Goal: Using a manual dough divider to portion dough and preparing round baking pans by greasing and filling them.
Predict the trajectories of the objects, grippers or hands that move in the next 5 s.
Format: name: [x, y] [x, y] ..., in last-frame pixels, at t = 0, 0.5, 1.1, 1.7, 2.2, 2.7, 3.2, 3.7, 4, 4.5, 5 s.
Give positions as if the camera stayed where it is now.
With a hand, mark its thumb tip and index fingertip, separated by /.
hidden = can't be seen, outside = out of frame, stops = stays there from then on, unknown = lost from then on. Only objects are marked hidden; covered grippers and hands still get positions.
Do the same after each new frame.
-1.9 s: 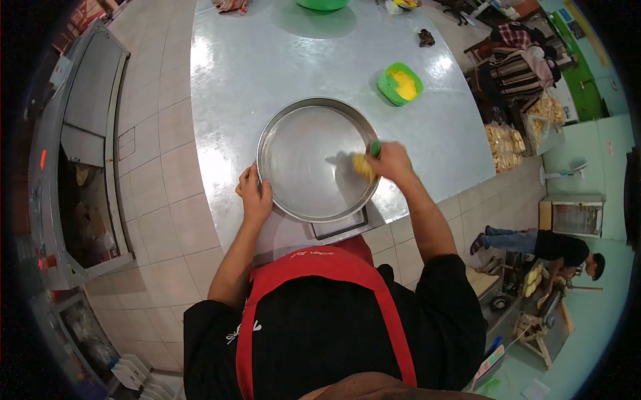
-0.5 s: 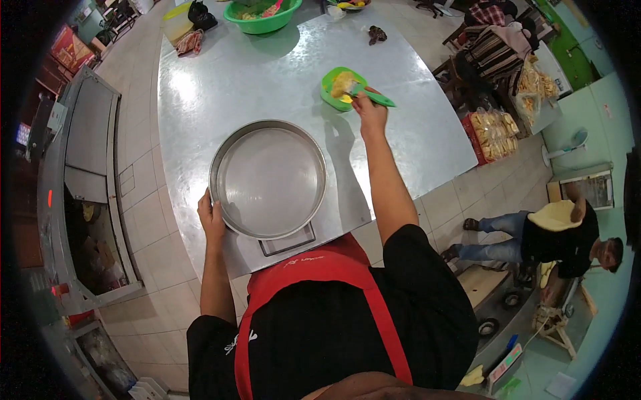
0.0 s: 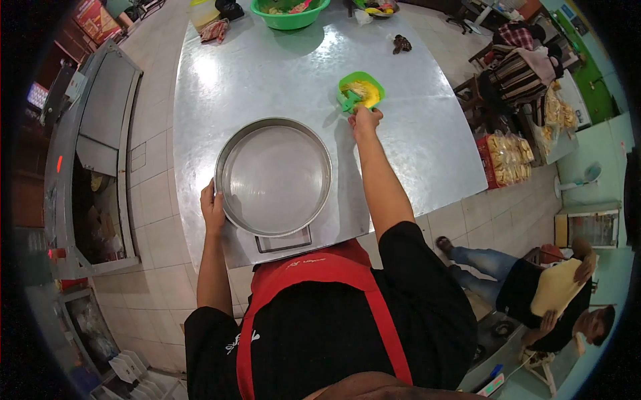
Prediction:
round metal pan with handle: [273, 178] [272, 176] [292, 168] [293, 174] [299, 180] [290, 194] [301, 195] stops
green-handled pastry brush: [352, 99] [329, 57] stops
small green tub of margarine: [361, 92] [334, 59] stops
large sheet of yellow dough: [559, 287] [559, 287] [559, 287] [559, 287] [559, 287] [559, 287] [306, 186] [303, 196] [307, 201] [304, 210] [308, 197]
left hand: [219, 194]/[213, 179] [218, 190]/[213, 179] [235, 190]/[231, 173] [251, 192]/[242, 172] [255, 198]/[246, 177] [250, 230]/[238, 215] [282, 213]/[288, 207] [268, 226]/[276, 219] [282, 210]/[290, 197] [285, 190]/[286, 180] [291, 169]/[287, 152]
right hand: [360, 111]/[369, 110] [352, 173]/[358, 154] [346, 214]/[354, 203] [323, 236]/[344, 218] [343, 235]/[339, 223] [352, 237]/[359, 226] [317, 221]/[318, 213] [325, 232]/[320, 224] [332, 216]/[330, 203] [325, 192]/[326, 179] [328, 178]/[332, 162]

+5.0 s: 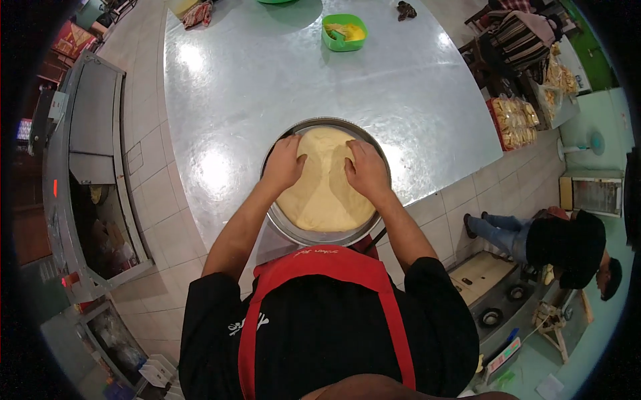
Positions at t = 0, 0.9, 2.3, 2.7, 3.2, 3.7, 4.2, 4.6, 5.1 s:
round metal pan with handle: [325, 181] [324, 171] [356, 174] [370, 163] [373, 162] [346, 185] [356, 177] [359, 171] [358, 171]
large sheet of yellow dough: [324, 180] [325, 168] [356, 176] [369, 163] [372, 163] [346, 189] [356, 180] [360, 171] [358, 172]
left hand: [308, 155]/[302, 137] [317, 156]/[319, 128] [347, 164]/[328, 137] [361, 220]/[366, 187] [368, 243]/[374, 199] [358, 181]/[376, 156] [362, 168]/[370, 138] [362, 156]/[354, 125] [356, 162]/[332, 139]
right hand: [348, 161]/[351, 144] [328, 146]/[328, 125] [378, 150]/[393, 140] [370, 160]/[396, 149] [387, 138]/[400, 130] [362, 162]/[380, 147] [372, 157]/[386, 142] [381, 154]/[397, 145] [367, 176]/[388, 167]

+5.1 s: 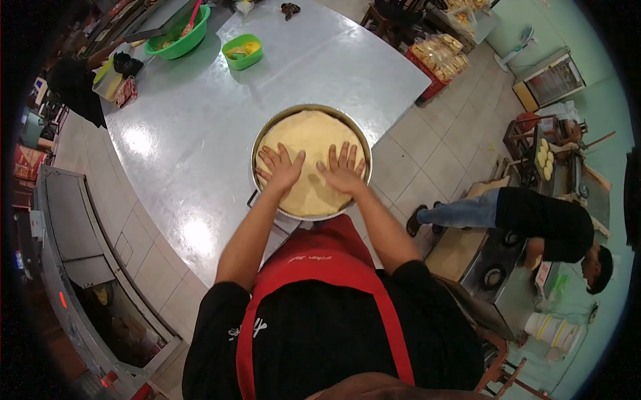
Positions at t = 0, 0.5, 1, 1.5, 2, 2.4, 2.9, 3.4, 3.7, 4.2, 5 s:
round metal pan with handle: [311, 162] [311, 158] [317, 160] [346, 147] [397, 191] [407, 249] [428, 285] [433, 308] [446, 316] [464, 323] [466, 331]
large sheet of yellow dough: [311, 163] [312, 158] [320, 161] [349, 148] [402, 192] [411, 249] [432, 287] [438, 310] [451, 317] [470, 323] hidden
left hand: [306, 156]/[278, 147] [297, 165]/[282, 148] [332, 198]/[329, 181] [365, 174]/[373, 147] [384, 223]/[399, 210] [375, 207]/[385, 200] [318, 191]/[318, 185] [376, 210]/[372, 208] [409, 199]/[406, 195] [457, 222]/[453, 221] [413, 253]/[407, 251]
right hand: [322, 164]/[339, 147] [360, 207]/[360, 202] [336, 201]/[329, 197] [357, 188]/[355, 178] [379, 230]/[381, 221] [383, 270]/[382, 262] [401, 298]/[402, 289] [407, 316]/[406, 308] [424, 320]/[423, 313] [446, 326]/[443, 321] [449, 351]/[453, 347]

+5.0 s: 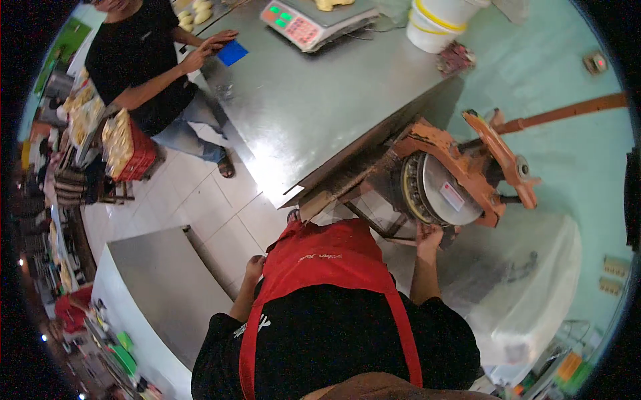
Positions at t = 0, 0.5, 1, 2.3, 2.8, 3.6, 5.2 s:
long orange dough divider lever: [563, 112] [563, 112] [561, 114] [492, 231] [495, 208] [499, 231] [447, 214]
left hand: [264, 257]/[264, 258] [262, 278]/[263, 280] [272, 262]/[274, 264] [214, 198]/[215, 200] [236, 198]/[239, 198] [301, 226]/[304, 223] [482, 190]/[496, 192]

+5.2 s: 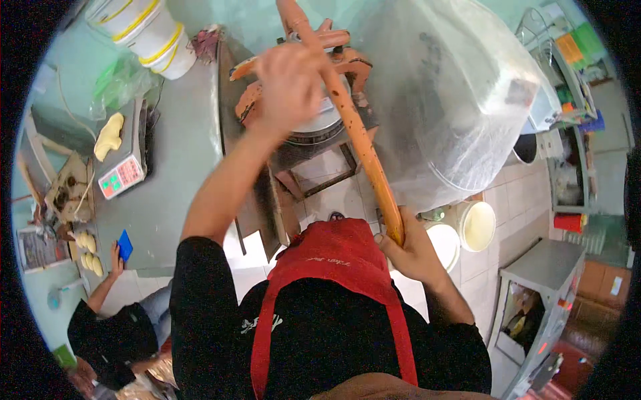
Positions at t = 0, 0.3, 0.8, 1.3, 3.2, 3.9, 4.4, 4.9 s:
round metal pan with handle: [312, 138] [312, 138] [312, 138] [312, 138] [312, 138] [312, 138] [332, 148] [336, 159]
large sheet of yellow dough: hidden hidden hidden hidden hidden [326, 147] [338, 149] [337, 156]
long orange dough divider lever: [353, 125] [331, 114] [313, 123] [326, 112] hidden [271, 16] stops
left hand: [326, 91]/[332, 77] [242, 44]/[242, 42] [238, 45]/[236, 47] [234, 61]/[233, 50] [303, 151]/[288, 121] [307, 326]/[308, 325] [303, 296]/[300, 293] [305, 311]/[304, 311]
right hand: [378, 238]/[392, 218] [358, 226]/[373, 219] [345, 221]/[351, 209] [351, 212]/[358, 204] unknown

